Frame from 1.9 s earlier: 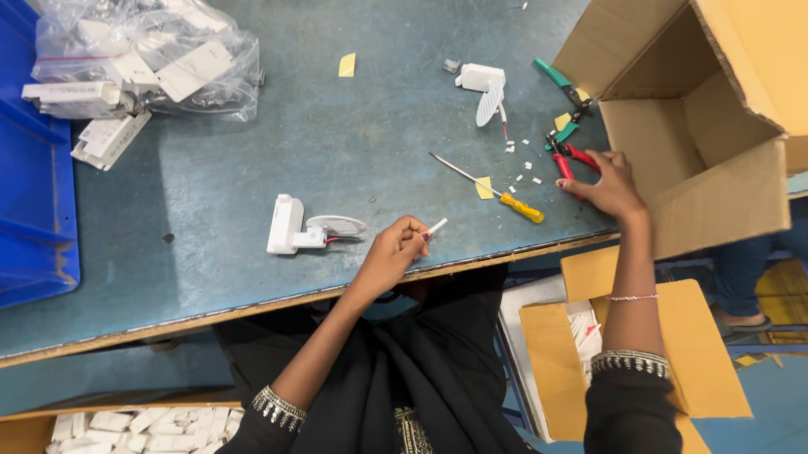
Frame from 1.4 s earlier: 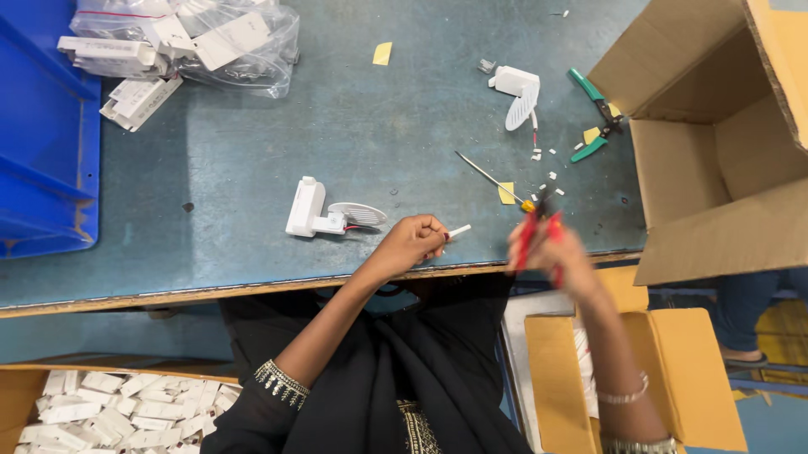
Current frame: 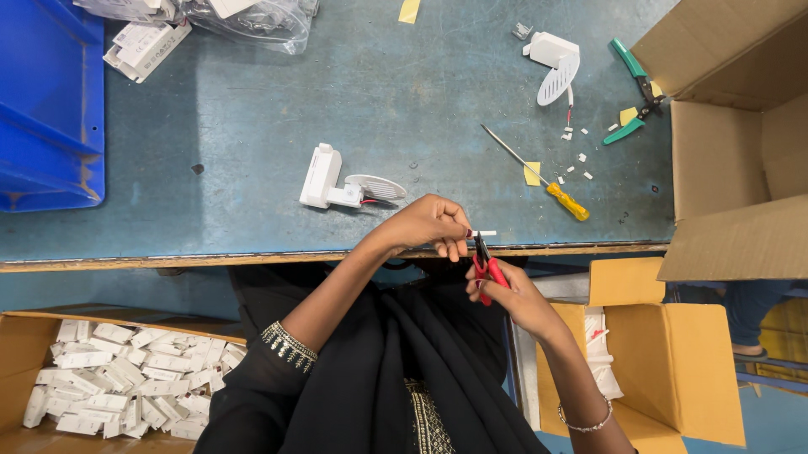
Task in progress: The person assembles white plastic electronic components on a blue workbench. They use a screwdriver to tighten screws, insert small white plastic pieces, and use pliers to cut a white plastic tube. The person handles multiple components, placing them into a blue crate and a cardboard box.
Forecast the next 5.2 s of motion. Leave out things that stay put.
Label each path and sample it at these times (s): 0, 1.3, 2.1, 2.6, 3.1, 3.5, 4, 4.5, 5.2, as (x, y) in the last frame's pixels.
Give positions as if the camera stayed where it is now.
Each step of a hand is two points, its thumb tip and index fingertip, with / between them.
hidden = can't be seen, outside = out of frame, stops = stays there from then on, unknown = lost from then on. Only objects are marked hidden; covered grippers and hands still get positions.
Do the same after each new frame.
thin white plastic tube: (472, 233) (466, 221) (454, 232) (439, 218) (418, 206) (415, 206) (404, 210) (391, 205) (372, 201)
red-handled cutting pliers: (486, 265) (496, 250) (561, 152) stops
left hand: (466, 230)/(467, 237) (465, 220)/(465, 226) (455, 235)/(462, 229) (373, 221)/(372, 199) (372, 212)/(374, 201) (370, 212)/(369, 202) (367, 210)/(368, 201) (340, 190)/(339, 176) (340, 172)/(338, 171)
right hand: (481, 283)/(471, 278) (480, 259)/(494, 266) (482, 246)/(478, 235) (439, 223)/(434, 212) (417, 208)/(413, 198) (414, 210)/(411, 198) (404, 211)/(403, 203) (393, 204)/(390, 201) (380, 206)/(374, 192)

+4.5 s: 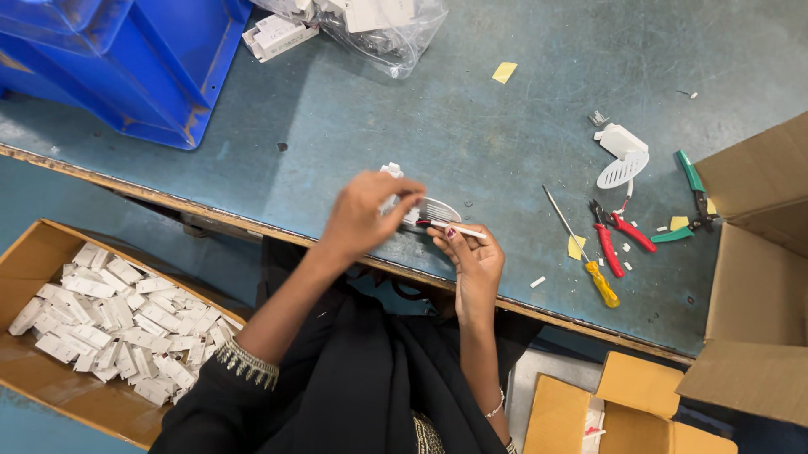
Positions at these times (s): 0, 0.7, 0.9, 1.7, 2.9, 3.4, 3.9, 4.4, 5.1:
thin white plastic tube: (458, 230) (443, 220) (436, 227) (420, 226) (417, 223) (420, 223) (422, 226) (422, 226) hidden
white rectangular LED driver: (283, 37) (283, 37) (283, 37) (283, 37) (283, 37) (296, 40) (382, 185) (481, 276) (495, 244)
left hand: (417, 203)/(420, 191) (417, 188)/(414, 187) (418, 188)/(415, 188) (418, 190)/(415, 190) (401, 172)/(403, 164) (285, 60)/(281, 35) (358, 215)/(363, 177) (446, 290)/(453, 247) (434, 233)/(436, 220)
right hand: (453, 230)/(450, 227) (442, 228)/(439, 215) (433, 225)/(426, 221) (429, 226)/(423, 223) (439, 231)/(435, 222) (441, 231)/(435, 221) (471, 261)/(477, 243) (485, 290)/(508, 259) (453, 243)/(458, 234)

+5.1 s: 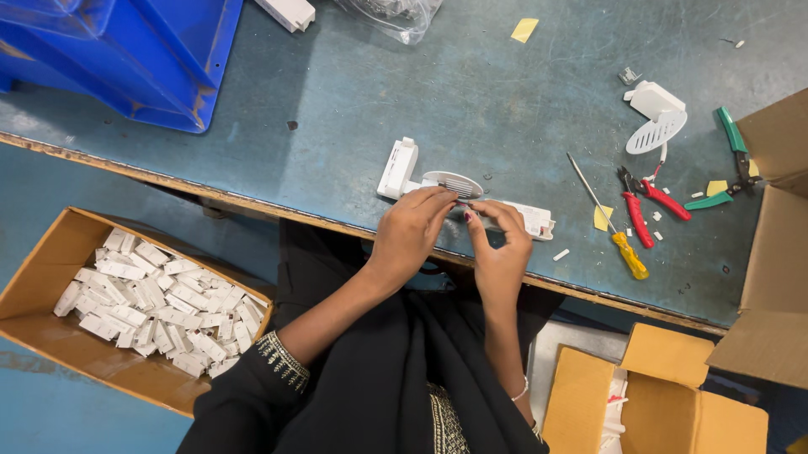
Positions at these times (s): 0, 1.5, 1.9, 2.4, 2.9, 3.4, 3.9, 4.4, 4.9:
white adapter with oval slotted plate: (419, 183) (435, 165) (442, 158) (439, 156) (441, 155) (439, 163) (426, 175) (417, 183) (415, 188)
white rectangular LED driver: (515, 218) (496, 230) (494, 233) (494, 233) (487, 233) (476, 239) stops
yellow-handled screwdriver: (612, 226) (612, 226) (636, 232) (575, 239) (503, 246) (495, 248) (495, 247) (493, 241) (503, 231)
left hand: (450, 207)/(452, 193) (453, 209)/(455, 196) (458, 199)/(460, 186) (459, 199)/(462, 187) (450, 200)/(462, 187) (443, 213)/(455, 198) (450, 218)/(452, 206) (443, 221)/(452, 207) (444, 226)/(446, 216)
right hand: (471, 217)/(475, 207) (524, 243)/(537, 221) (645, 252)/(661, 249) (807, 294)/(804, 291) (477, 247)/(497, 217) (466, 256)/(476, 221) (469, 253)/(485, 218) (470, 237)/(476, 202) (489, 227)/(480, 221)

